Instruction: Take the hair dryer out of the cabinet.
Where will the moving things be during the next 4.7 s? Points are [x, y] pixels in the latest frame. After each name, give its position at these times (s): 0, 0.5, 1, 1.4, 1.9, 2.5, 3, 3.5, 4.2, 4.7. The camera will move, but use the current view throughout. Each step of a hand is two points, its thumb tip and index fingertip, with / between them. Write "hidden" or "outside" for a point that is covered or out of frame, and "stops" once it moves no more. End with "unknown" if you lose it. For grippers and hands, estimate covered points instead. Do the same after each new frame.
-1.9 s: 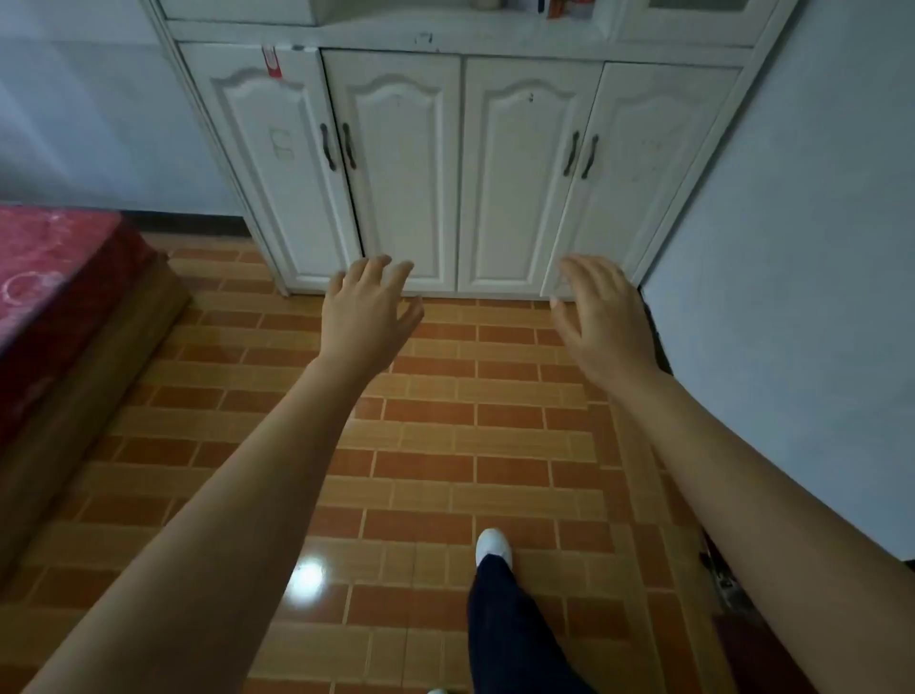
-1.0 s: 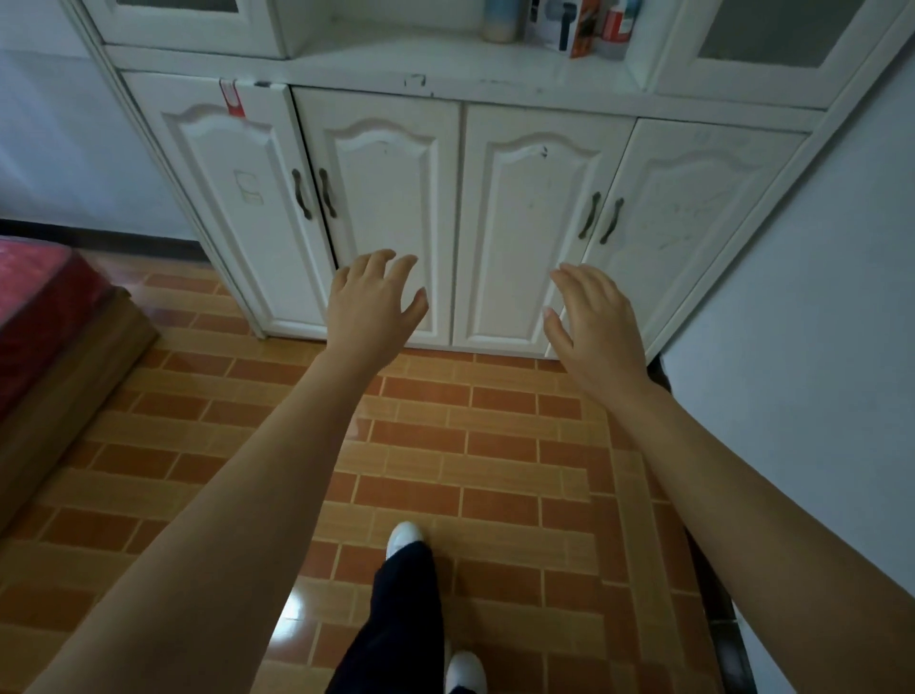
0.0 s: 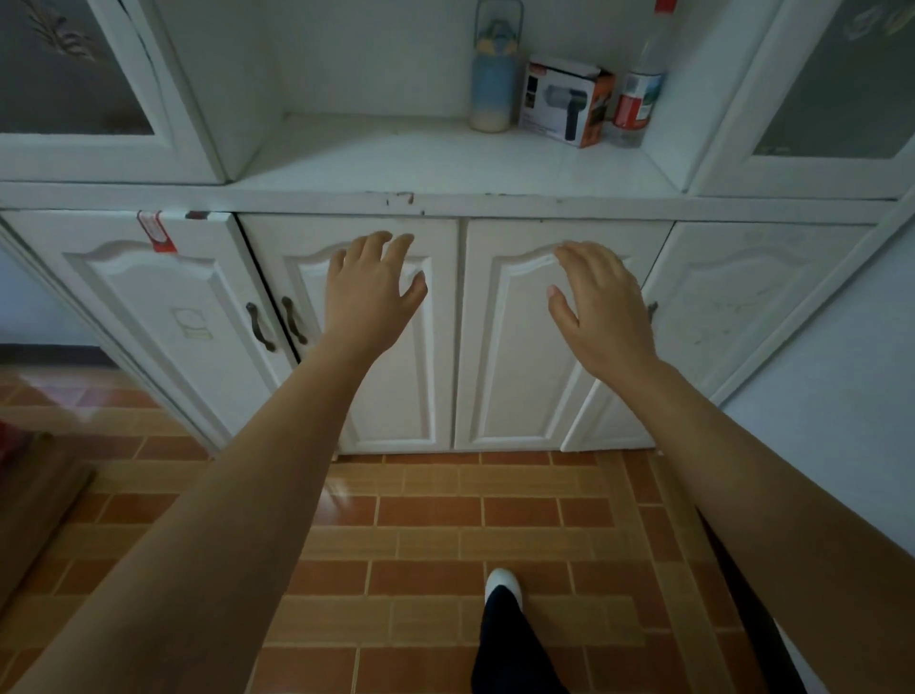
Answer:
black handheld hair dryer with narrow nozzle: hidden hidden outside outside outside outside outside outside outside [585, 55]
left hand: [417, 270]/[402, 230] [467, 160]/[450, 124] [502, 65]/[488, 18] outside outside outside outside outside outside [476, 102]/[448, 80]
right hand: [555, 285]/[559, 254] [569, 164]/[569, 143] [593, 79]/[590, 60] outside outside outside outside outside outside [616, 114]/[655, 78]

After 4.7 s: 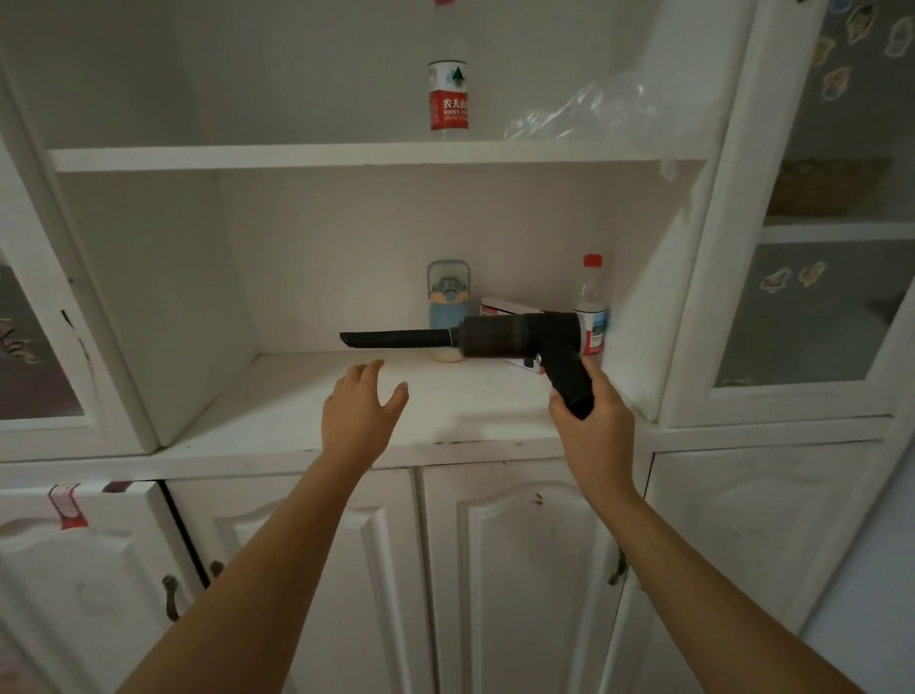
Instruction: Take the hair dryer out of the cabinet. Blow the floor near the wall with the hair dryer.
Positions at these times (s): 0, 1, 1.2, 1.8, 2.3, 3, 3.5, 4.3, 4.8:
black handheld hair dryer with narrow nozzle: [508, 336] [575, 359] [604, 384] [789, 472] outside outside outside outside outside
left hand: [404, 379]/[379, 356] [450, 350]/[458, 346] [477, 357]/[487, 353] [635, 404]/[638, 411] [899, 584]/[907, 560] outside outside outside outside
right hand: [549, 390]/[582, 353] [604, 408]/[633, 387] [629, 409]/[630, 430] [821, 504]/[803, 533] outside outside outside outside outside

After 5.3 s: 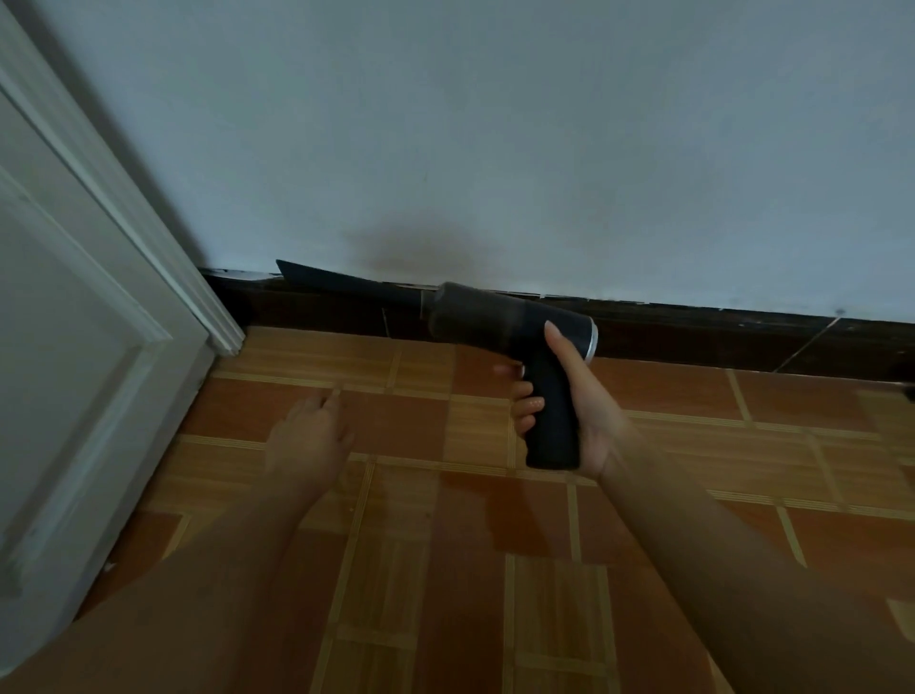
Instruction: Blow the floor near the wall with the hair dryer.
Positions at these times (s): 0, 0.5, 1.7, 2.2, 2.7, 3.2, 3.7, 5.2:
black handheld hair dryer with narrow nozzle: [496, 322] [509, 309] [417, 356] [367, 360] [326, 385] [328, 388] [356, 398] [359, 399]
left hand: [353, 420]/[340, 384] [353, 420]/[341, 384] [327, 456]/[327, 416] [306, 457]/[302, 430] [296, 473]/[293, 434] stops
right hand: [537, 328]/[493, 372] [552, 313]/[528, 369] [411, 386]/[427, 393] [355, 392]/[380, 357] [333, 418]/[342, 351] [344, 413]/[347, 353] [380, 421]/[375, 364] [384, 417]/[376, 361]

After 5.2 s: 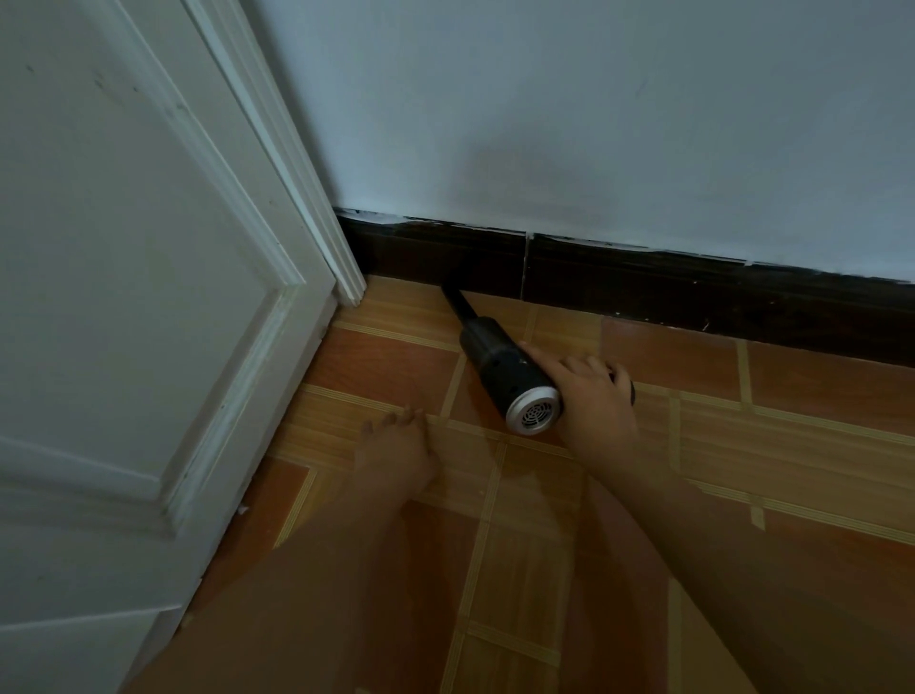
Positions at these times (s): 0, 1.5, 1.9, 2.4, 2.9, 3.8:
black handheld hair dryer with narrow nozzle: [505, 371] [547, 379] [593, 385] [664, 414] [736, 436] [647, 418]
left hand: [430, 442]/[421, 401] [473, 448]/[475, 404] [504, 468]/[509, 419] [532, 478]/[542, 427] [558, 487]/[565, 436] [540, 493]/[542, 438]
right hand: [532, 395]/[529, 328] [574, 408]/[575, 339] [628, 415]/[626, 355] [693, 447]/[698, 381] [771, 477]/[778, 410] [680, 452]/[680, 397]

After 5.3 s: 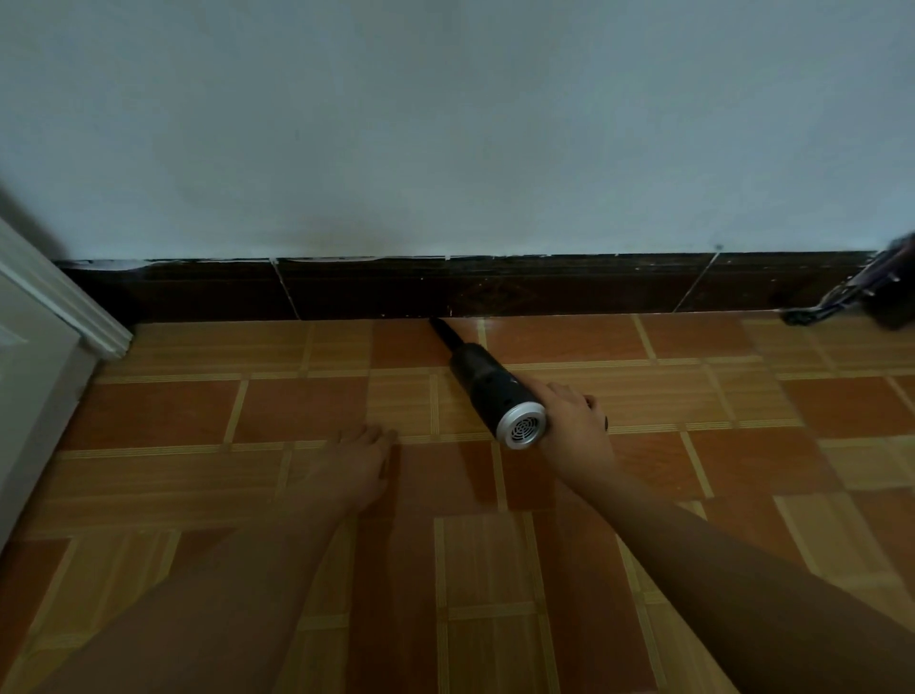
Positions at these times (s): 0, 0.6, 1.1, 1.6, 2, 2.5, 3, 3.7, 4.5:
black handheld hair dryer with narrow nozzle: [493, 391] [555, 394] [557, 394] [404, 382] [385, 385] [443, 382] [483, 388] [525, 393] [405, 388]
left hand: [387, 471]/[398, 420] [422, 467]/[434, 418] [428, 465]/[440, 416] [347, 476]/[333, 427] [341, 481]/[330, 432] [350, 472]/[332, 430] [348, 474]/[331, 430] [348, 472]/[335, 428] [367, 516]/[371, 507]
right hand: [521, 417]/[518, 369] [579, 431]/[580, 372] [583, 430]/[582, 376] [429, 408]/[425, 354] [412, 403]/[405, 356] [469, 407]/[461, 356] [513, 415]/[503, 369] [554, 426]/[549, 376] [431, 410]/[426, 362]

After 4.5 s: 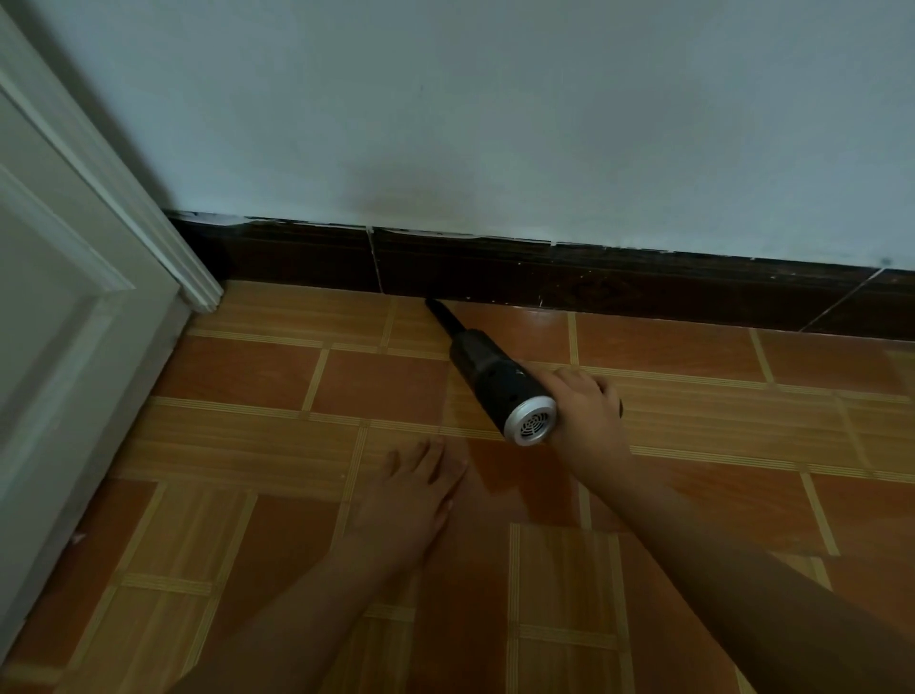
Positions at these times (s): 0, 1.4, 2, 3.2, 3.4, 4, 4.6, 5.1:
black handheld hair dryer with narrow nozzle: [497, 382] [652, 414] [561, 398] [594, 403] [636, 404] [801, 407] [843, 417] [820, 415]
left hand: [442, 510]/[442, 499] [456, 502]/[466, 458] [459, 492]/[468, 449] [441, 509]/[443, 493] [463, 480]/[471, 446] [624, 486]/[630, 447] [858, 548]/[783, 493] [771, 528]/[756, 490]
right hand: [524, 409]/[523, 357] [680, 458]/[686, 400] [590, 430]/[589, 376] [627, 438]/[625, 382] [668, 443]/[666, 385] [845, 446]/[837, 382] [883, 445]/[862, 386] [859, 442]/[843, 379]

